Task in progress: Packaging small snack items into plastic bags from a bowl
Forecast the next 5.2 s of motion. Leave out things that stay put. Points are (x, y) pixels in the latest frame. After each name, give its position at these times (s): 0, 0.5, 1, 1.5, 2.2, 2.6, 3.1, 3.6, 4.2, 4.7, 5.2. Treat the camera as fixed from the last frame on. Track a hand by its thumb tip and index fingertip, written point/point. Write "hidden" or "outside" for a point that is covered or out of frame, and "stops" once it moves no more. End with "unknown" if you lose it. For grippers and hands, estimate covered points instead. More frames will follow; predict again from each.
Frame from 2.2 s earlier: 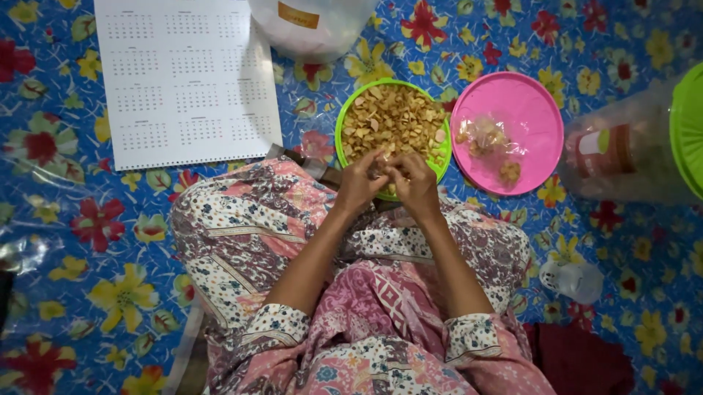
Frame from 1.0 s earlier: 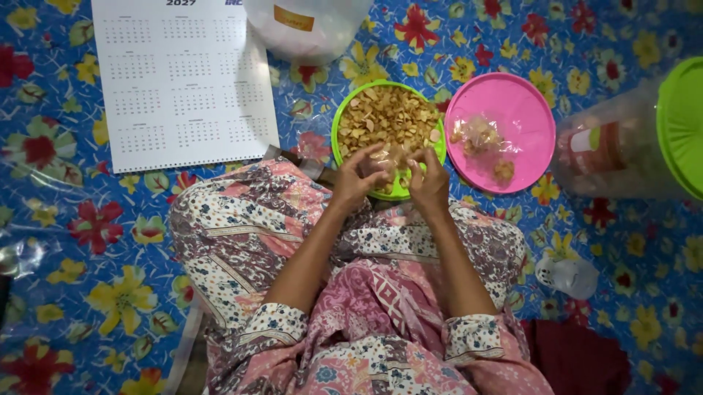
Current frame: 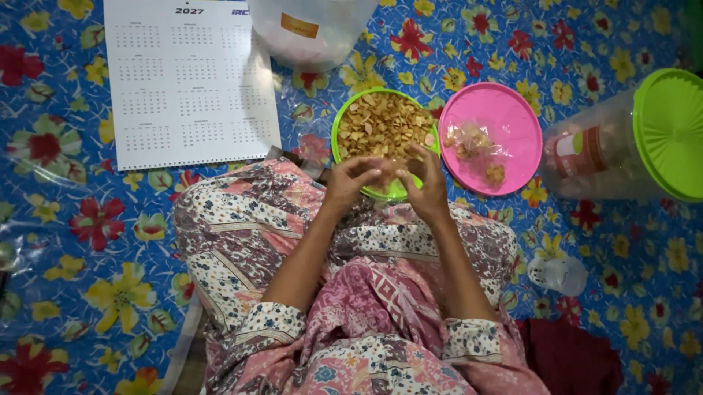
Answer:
small clear plastic bag filled with snacks: (388, 171) (383, 179) (380, 184) (382, 189) (382, 199) (435, 197) (495, 173) stops
small empty clear plastic bag: hidden hidden hidden hidden hidden hidden hidden hidden hidden (309, 153) (353, 169)
left hand: (381, 172)/(378, 156) (379, 165)/(377, 159) (380, 163)/(381, 160) (394, 176)/(390, 165) (388, 182)/(388, 186) (368, 173)/(370, 176) (367, 175)/(371, 179) (372, 181)/(372, 183) (322, 158)/(323, 142) (314, 153)/(311, 153) (366, 178)/(364, 173)
right hand: (397, 171)/(409, 146) (403, 171)/(403, 167) (404, 173)/(403, 170) (397, 179)/(399, 174) (396, 195)/(399, 192) (459, 202)/(465, 196) (509, 178)/(519, 168) (396, 195)/(393, 187) (387, 196)/(382, 187) stops

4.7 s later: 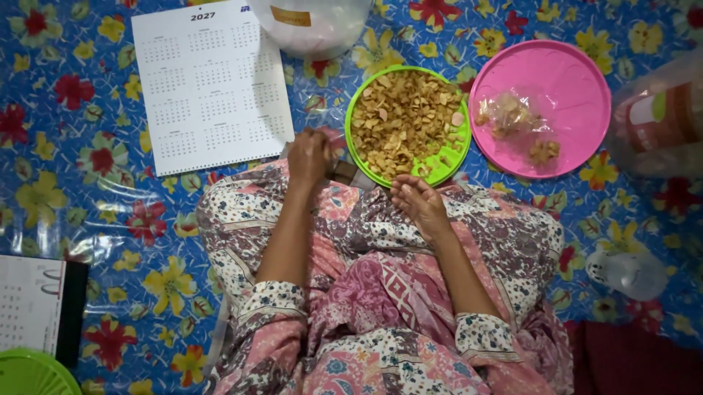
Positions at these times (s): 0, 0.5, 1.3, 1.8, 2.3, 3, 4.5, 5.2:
small empty clear plastic bag: (326, 146) (363, 163) (401, 192) (403, 193) (398, 191) (401, 188) stops
left hand: (331, 146)/(328, 145) (378, 171)/(376, 166) (406, 204)/(411, 193) (409, 208)/(407, 200) (404, 199)/(403, 199) (402, 189)/(398, 189) (389, 196)/(388, 180) (404, 197)/(401, 176)
right hand: (403, 187)/(399, 177) (403, 188)/(402, 179) (406, 193)/(408, 185) (406, 205)/(405, 202) (402, 203)/(406, 199) (412, 196)/(405, 194) (419, 207)/(408, 193) (413, 191)/(406, 182)

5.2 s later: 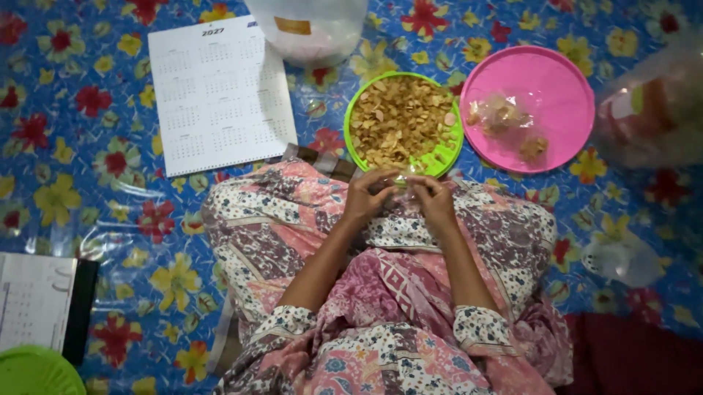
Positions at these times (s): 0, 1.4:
small empty clear plastic bag: (403, 185) (432, 164)
left hand: (404, 190)/(400, 169) (389, 181)/(372, 153)
right hand: (413, 186)/(406, 178) (431, 172)/(461, 151)

